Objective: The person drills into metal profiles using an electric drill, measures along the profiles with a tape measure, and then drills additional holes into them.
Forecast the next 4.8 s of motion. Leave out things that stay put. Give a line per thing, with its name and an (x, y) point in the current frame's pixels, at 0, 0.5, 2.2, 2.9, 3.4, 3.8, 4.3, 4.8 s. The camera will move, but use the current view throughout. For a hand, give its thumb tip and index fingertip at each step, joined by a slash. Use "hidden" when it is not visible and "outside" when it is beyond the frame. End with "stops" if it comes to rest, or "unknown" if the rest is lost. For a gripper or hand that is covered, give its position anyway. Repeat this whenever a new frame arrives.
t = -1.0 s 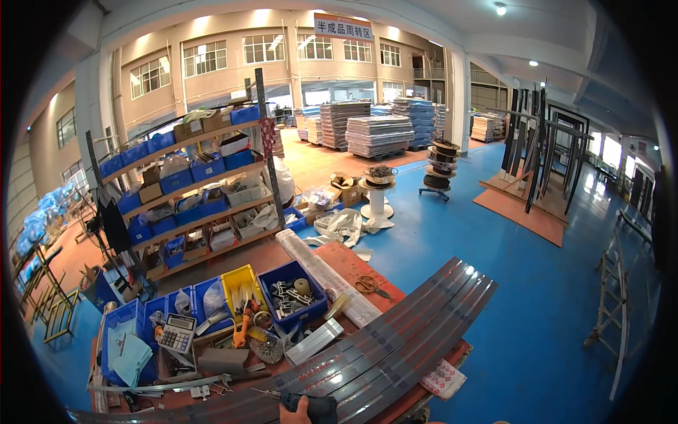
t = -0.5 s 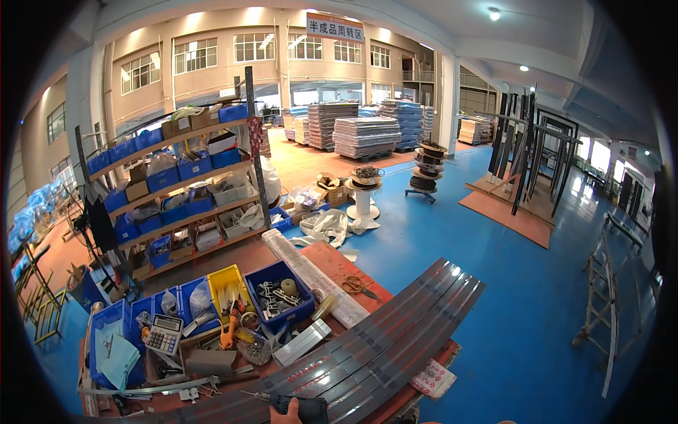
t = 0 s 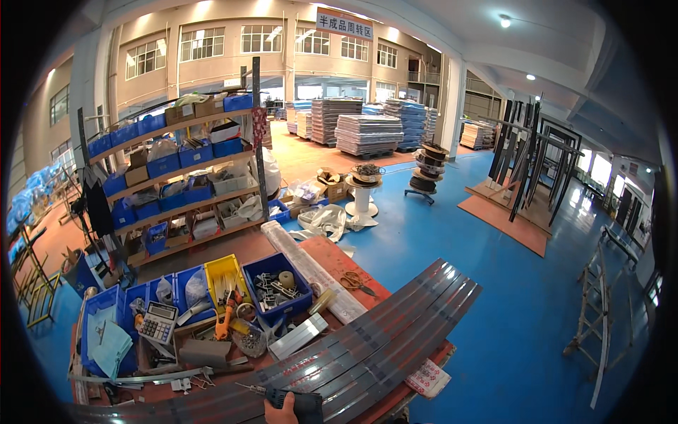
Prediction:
right hand: outside (440, 412)/(438, 412) (337, 387)/(324, 385) outside outside outside outside (365, 376)/(370, 380)

